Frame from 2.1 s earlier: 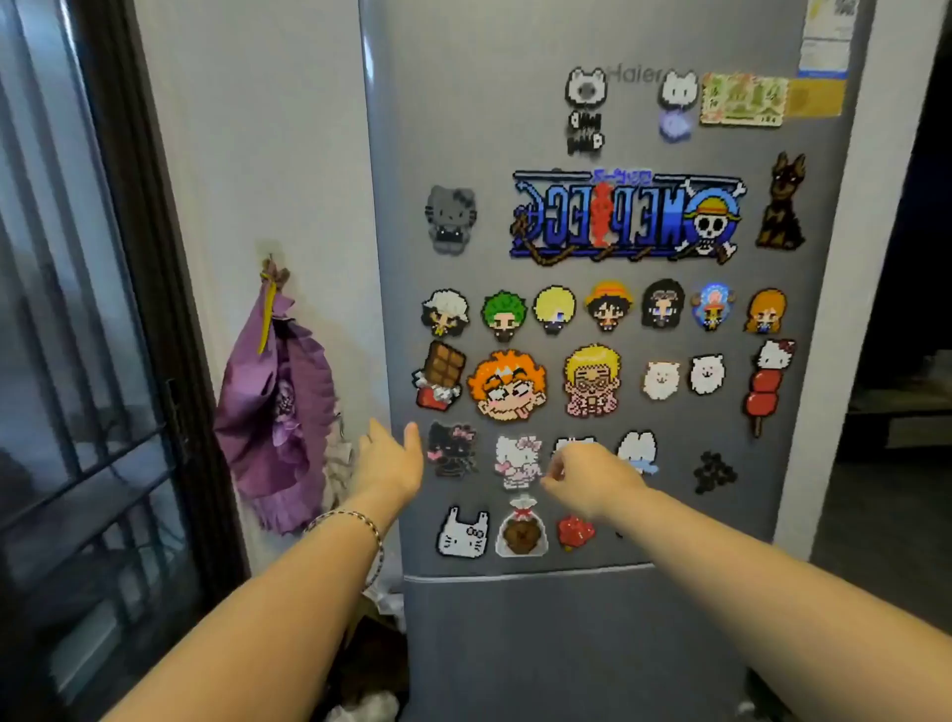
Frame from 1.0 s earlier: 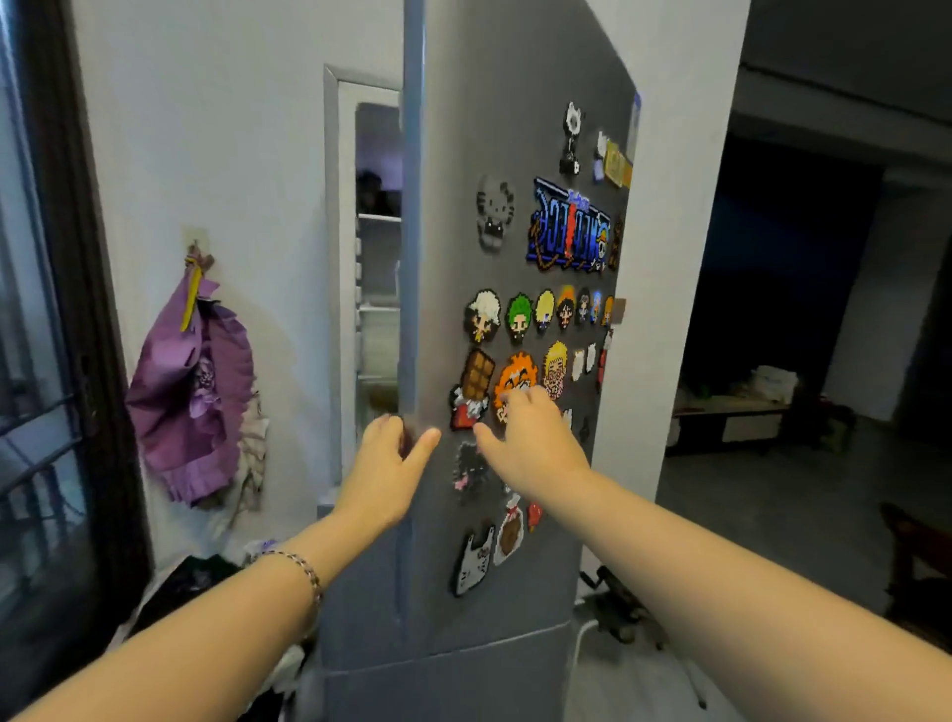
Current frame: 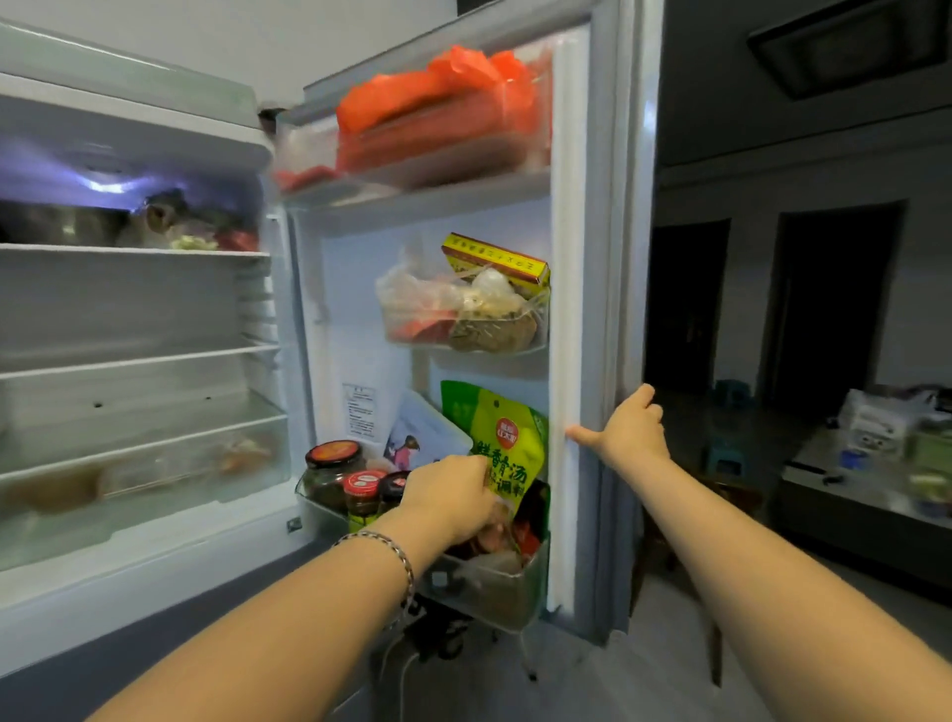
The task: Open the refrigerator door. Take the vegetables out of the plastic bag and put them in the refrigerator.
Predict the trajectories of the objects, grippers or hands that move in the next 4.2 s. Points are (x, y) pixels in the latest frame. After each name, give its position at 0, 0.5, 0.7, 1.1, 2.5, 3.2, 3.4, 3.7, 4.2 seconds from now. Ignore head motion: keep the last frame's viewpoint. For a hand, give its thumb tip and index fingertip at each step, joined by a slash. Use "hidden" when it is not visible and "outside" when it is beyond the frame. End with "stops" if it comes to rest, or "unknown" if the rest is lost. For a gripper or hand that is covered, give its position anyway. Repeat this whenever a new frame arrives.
gray refrigerator door with magnets: (469, 320) (513, 297) (514, 289) (501, 343) hidden hidden hidden hidden hidden
left hand: (486, 477)/(480, 475) (567, 432)/(557, 433) (576, 425)/(566, 428) (675, 501)/(654, 497) unknown
right hand: (569, 425)/(645, 386) (595, 391)/(636, 357) (599, 403)/(636, 367) (733, 543)/(754, 551) unknown

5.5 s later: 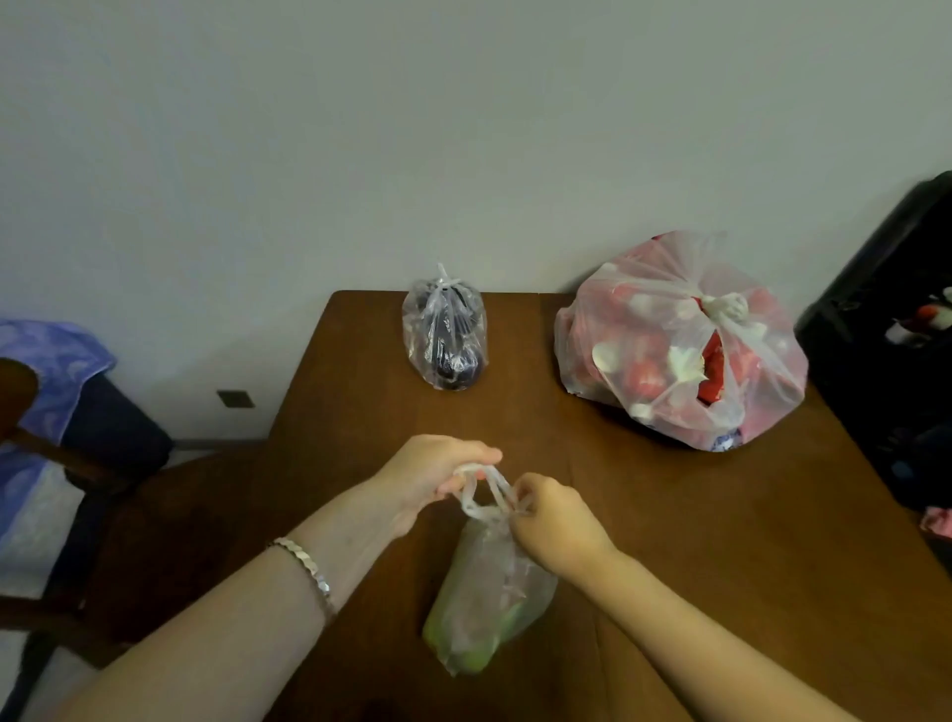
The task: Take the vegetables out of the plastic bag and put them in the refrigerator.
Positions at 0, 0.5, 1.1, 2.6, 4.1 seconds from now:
clear plastic vegetable bag: (488, 588) (512, 592) (499, 528) (524, 536) (531, 525)
plastic-wrapped carrot: hidden hidden (521, 544) (517, 522) (592, 424)
green cucumber: hidden hidden hidden (494, 563) (536, 511)
left hand: (500, 458)/(489, 482) (433, 465)/(411, 431) (379, 419)/(367, 449) (488, 577)/(469, 499) (542, 533)/(541, 488)
right hand: (512, 507)/(501, 508) (521, 511)/(512, 505) (632, 419)/(630, 418) (571, 498)/(565, 480) (567, 444)/(583, 433)

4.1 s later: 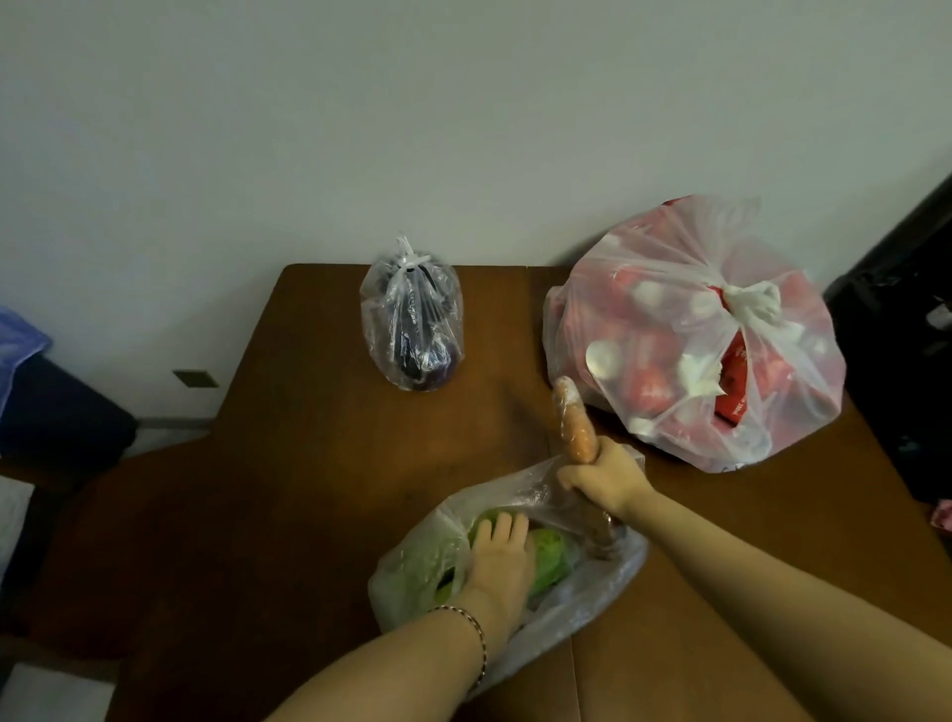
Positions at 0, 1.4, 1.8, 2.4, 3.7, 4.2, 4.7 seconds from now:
plastic-wrapped carrot: (583, 454) (537, 438) outside hidden hidden hidden hidden
green cucumber: (513, 551) (389, 647) hidden hidden hidden hidden hidden
left hand: (519, 580)/(520, 521) (467, 485)/(386, 457) unknown
right hand: (550, 483)/(572, 462) (514, 503)/(513, 445) outside unknown

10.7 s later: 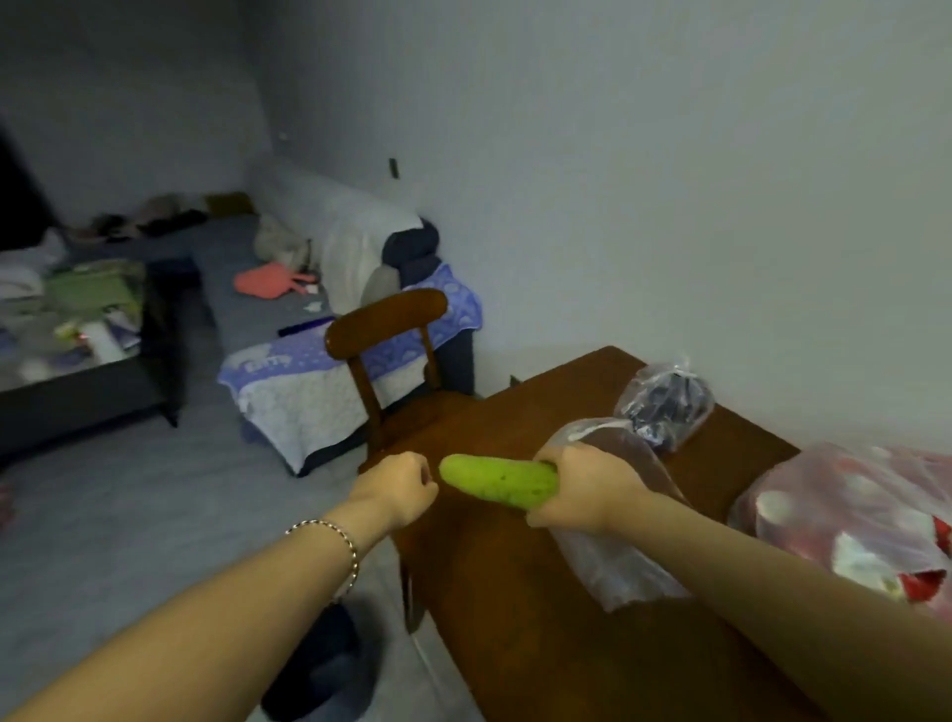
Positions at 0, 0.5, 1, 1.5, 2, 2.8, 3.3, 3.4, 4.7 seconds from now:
green cucumber: (521, 484) outside hidden hidden hidden hidden hidden hidden hidden
right hand: (518, 518)/(525, 474) outside unknown

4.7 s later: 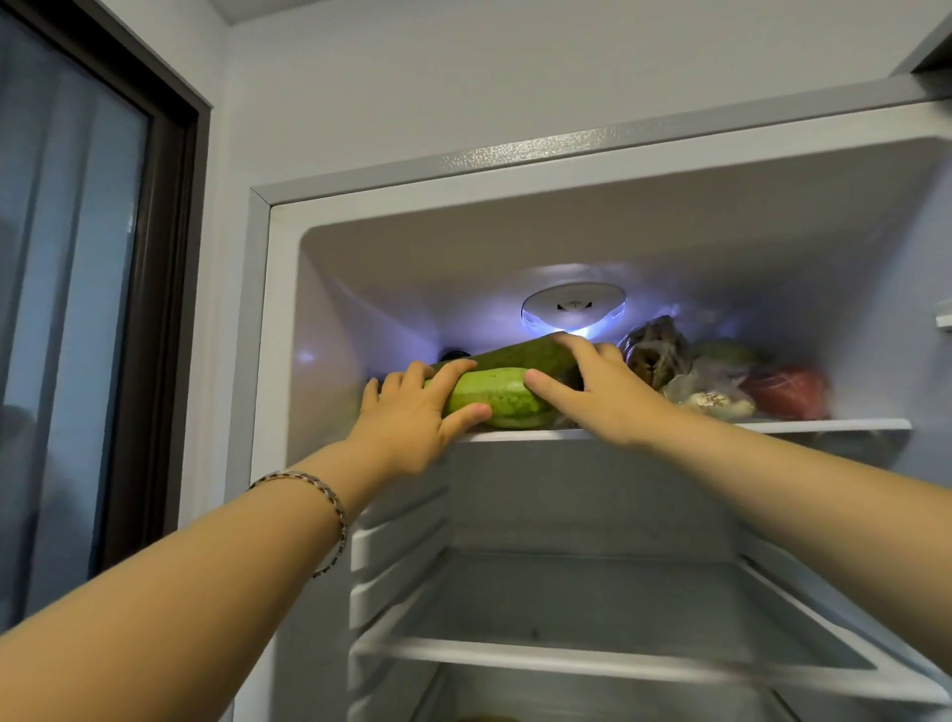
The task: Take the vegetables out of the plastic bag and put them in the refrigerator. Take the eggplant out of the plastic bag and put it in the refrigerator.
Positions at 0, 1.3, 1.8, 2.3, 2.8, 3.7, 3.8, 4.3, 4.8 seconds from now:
green cucumber: (513, 359) (382, 348) (382, 348) hidden hidden hidden hidden hidden hidden
green cucumber: (473, 399) (411, 394) (391, 398) hidden hidden hidden hidden hidden hidden
left hand: (489, 398)/(472, 358) (443, 400)/(433, 323) (847, 596)/(789, 585) unknown
right hand: (523, 371)/(542, 333) (509, 446)/(548, 343) outside unknown

